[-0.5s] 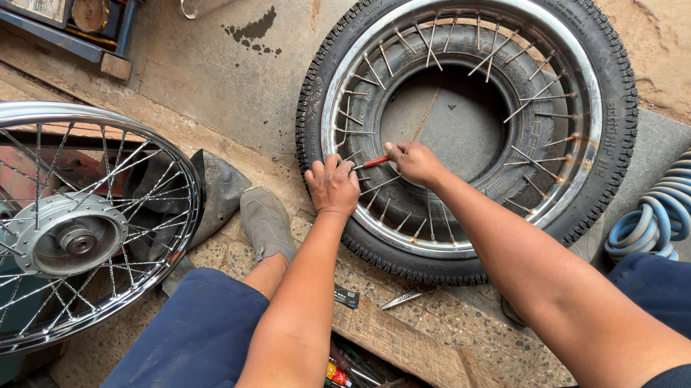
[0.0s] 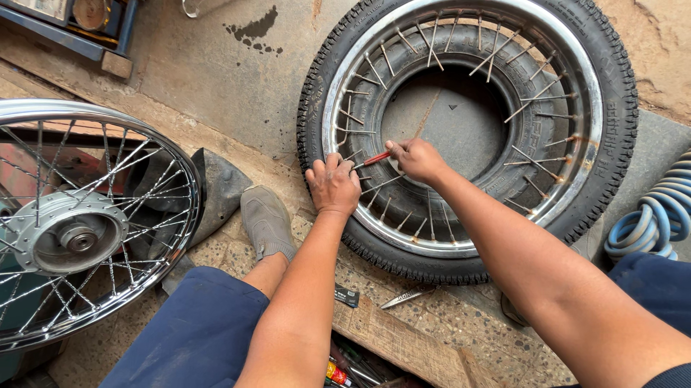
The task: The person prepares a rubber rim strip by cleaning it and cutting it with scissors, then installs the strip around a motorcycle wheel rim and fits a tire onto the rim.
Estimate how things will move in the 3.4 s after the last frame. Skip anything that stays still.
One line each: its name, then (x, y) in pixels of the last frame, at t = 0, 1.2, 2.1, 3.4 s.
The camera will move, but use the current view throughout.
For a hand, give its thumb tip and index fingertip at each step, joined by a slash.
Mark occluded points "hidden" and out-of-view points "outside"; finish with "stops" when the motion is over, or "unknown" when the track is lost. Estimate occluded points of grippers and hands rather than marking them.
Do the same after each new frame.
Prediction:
small red-handled screwdriver tool: (373, 161) (373, 162) (378, 163) (245, 136)
old hubless wheel with tire and cut spokes: (466, 124) (466, 124) (466, 124) (486, 140)
left hand: (354, 172)/(352, 166) (353, 174)/(352, 168) (360, 173)/(356, 170) (295, 99)/(308, 121)
right hand: (386, 151)/(392, 154) (383, 151)/(390, 153) (390, 154)/(389, 157) outside

